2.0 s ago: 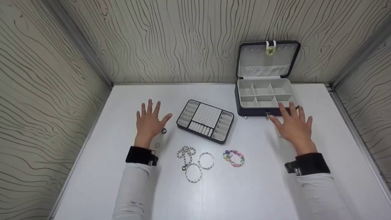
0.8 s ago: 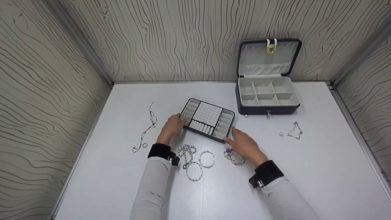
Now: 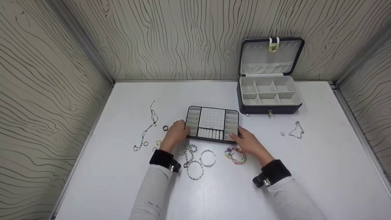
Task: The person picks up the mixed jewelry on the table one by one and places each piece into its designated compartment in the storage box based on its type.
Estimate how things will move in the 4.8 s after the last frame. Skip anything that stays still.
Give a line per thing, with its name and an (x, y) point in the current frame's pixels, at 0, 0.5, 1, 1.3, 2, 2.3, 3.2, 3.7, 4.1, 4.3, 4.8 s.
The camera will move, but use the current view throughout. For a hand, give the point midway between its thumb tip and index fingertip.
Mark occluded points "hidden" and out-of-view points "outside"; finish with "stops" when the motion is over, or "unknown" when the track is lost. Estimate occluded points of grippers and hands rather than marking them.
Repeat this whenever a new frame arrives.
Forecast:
jewelry tray with compartments: (212, 124) (217, 128) stops
pearl stud earring: (248, 115) (248, 115) (248, 115) (248, 115) (248, 115) (250, 116) (250, 114) (230, 116) (225, 122) (225, 124) (224, 125)
right hand: (239, 134) (244, 135) (248, 136) (253, 127) (253, 122) (256, 121) (254, 120) (234, 122) (230, 128) stops

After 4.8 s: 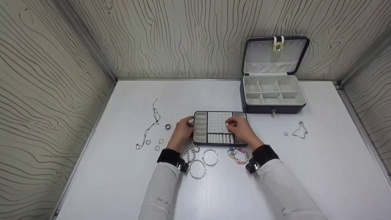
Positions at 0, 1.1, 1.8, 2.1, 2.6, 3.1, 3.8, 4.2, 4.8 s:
pearl stud earring: (286, 134) (286, 134) (286, 134) (286, 132) hidden hidden (269, 130) (249, 123) (235, 123)
right hand: (231, 130) (246, 129) (290, 136) (290, 137) (289, 140) (289, 141) (273, 135) (253, 129) (239, 129)

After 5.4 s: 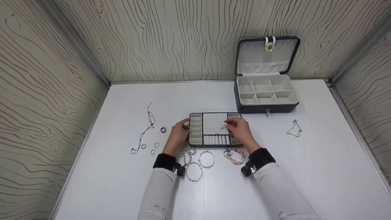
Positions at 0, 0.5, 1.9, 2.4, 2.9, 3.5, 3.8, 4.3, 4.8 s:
left hand: (195, 130) (195, 130) (194, 130) (194, 130) (195, 130) (188, 134) (167, 135) stops
right hand: (230, 129) (229, 133) (252, 126) (252, 128) (247, 128) stops

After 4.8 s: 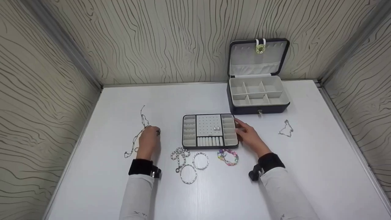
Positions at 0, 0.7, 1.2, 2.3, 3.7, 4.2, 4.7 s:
black ring: (158, 132) (161, 132) (179, 133) (216, 138) hidden hidden hidden
left hand: (164, 138) (167, 137) (187, 140) (223, 144) (223, 149) stops

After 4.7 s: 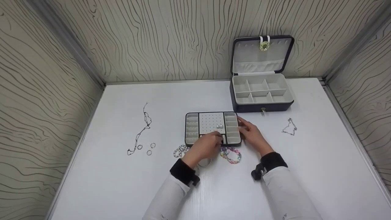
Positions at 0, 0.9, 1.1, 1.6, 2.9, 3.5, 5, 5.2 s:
thin gold ring: (153, 145) (154, 144) (154, 144) hidden (199, 135) (216, 134) hidden hidden
left hand: (225, 148) (162, 148) (162, 151) (161, 151) (204, 141) (221, 139) (222, 146) (222, 145)

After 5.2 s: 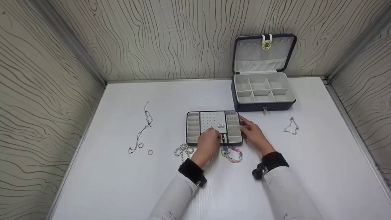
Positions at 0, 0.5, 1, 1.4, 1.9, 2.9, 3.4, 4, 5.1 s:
thin silver ring: (150, 152) (150, 152) (150, 152) (150, 152) (150, 152) hidden hidden hidden (202, 138)
left hand: (223, 145) (223, 145) (209, 144) (173, 146) (151, 155) (155, 157) (153, 156) (154, 155) (207, 142)

